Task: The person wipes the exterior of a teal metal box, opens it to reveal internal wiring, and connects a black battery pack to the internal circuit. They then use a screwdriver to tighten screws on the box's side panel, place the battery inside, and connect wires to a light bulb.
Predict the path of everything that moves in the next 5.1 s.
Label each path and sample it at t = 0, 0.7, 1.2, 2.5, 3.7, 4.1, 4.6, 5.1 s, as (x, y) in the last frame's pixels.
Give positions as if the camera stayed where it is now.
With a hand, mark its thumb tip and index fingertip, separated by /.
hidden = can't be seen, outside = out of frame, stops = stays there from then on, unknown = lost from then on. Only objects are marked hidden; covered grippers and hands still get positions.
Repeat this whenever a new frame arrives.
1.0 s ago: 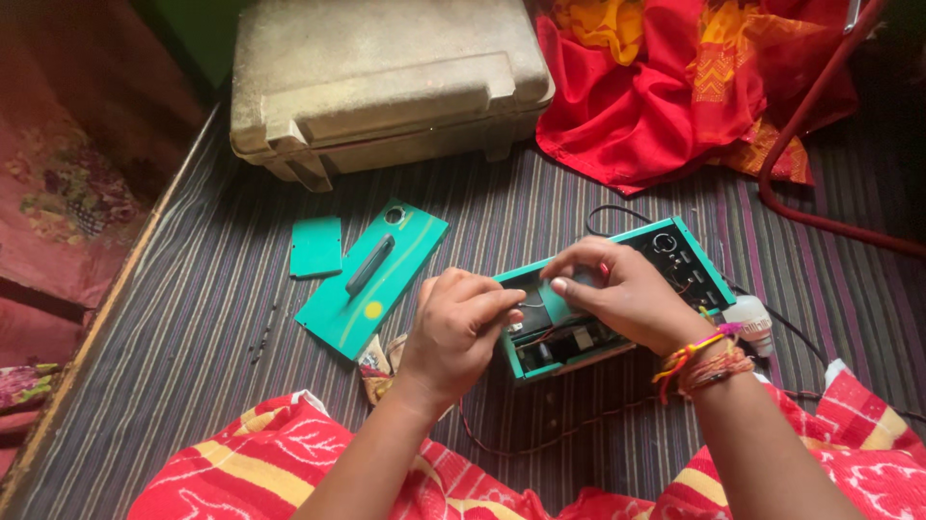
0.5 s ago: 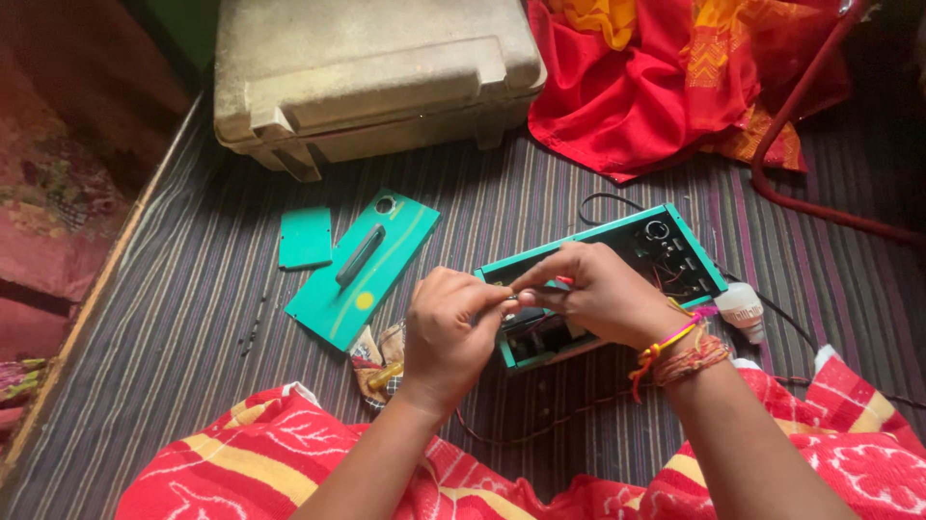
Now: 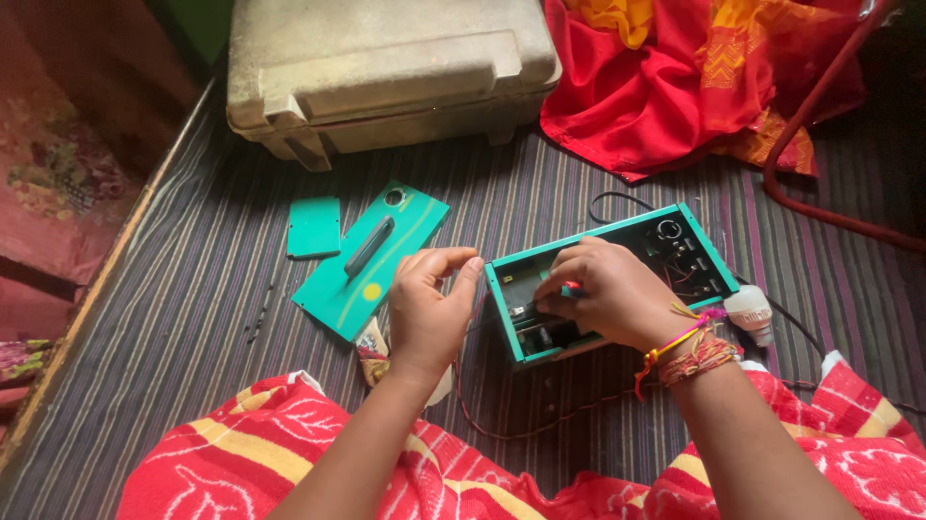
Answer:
red and black battery wires: (567, 289) (566, 292) (558, 290) (553, 285) (544, 264) (533, 272) (523, 276) (518, 278)
left hand: (477, 264)/(472, 256) (481, 264)/(477, 262) (485, 273)/(481, 259) (492, 336)/(501, 306) (489, 323)/(495, 307) (488, 315)/(487, 303) (495, 312)/(493, 301) (495, 312)/(493, 300)
right hand: (547, 310)/(542, 299) (544, 314)/(536, 301) (535, 309)/(531, 300) (533, 312)/(527, 298) (545, 278)/(541, 267) (544, 282)/(535, 275) (536, 282)/(531, 278) (531, 285)/(529, 279)

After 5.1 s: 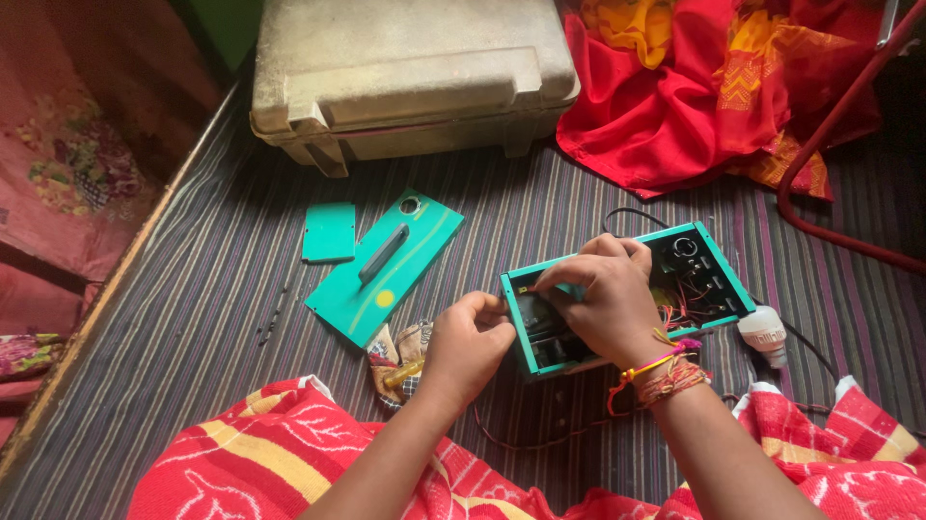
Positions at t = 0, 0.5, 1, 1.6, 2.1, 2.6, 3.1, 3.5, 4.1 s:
teal metal box: (625, 300) (625, 300) (625, 300) (618, 295) (602, 294) (575, 284) (553, 284) stops
white light bulb: (762, 332) (762, 332) (762, 332) (762, 332) (762, 332) (762, 332) (762, 332) (746, 316) (868, 261)
red and black battery wires: (535, 290) (531, 289) (534, 284) (549, 277) (564, 270) (564, 270) (564, 270) (564, 270) hidden
left hand: (508, 323)/(505, 310) (508, 325)/(508, 311) (515, 318)/(518, 312) (541, 349)/(510, 311) (542, 367)/(504, 308) (466, 307)/(470, 259) (467, 304)/(443, 248) (486, 301)/(481, 256) (763, 259)/(721, 221)
right hand: (546, 298)/(544, 291) (541, 297)/(537, 289) (537, 293)/(543, 278) (545, 280)/(537, 266) (714, 294)/(695, 291) (667, 337)/(665, 354) (780, 315)/(773, 314) (707, 325)/(734, 298) (716, 297)/(737, 219)

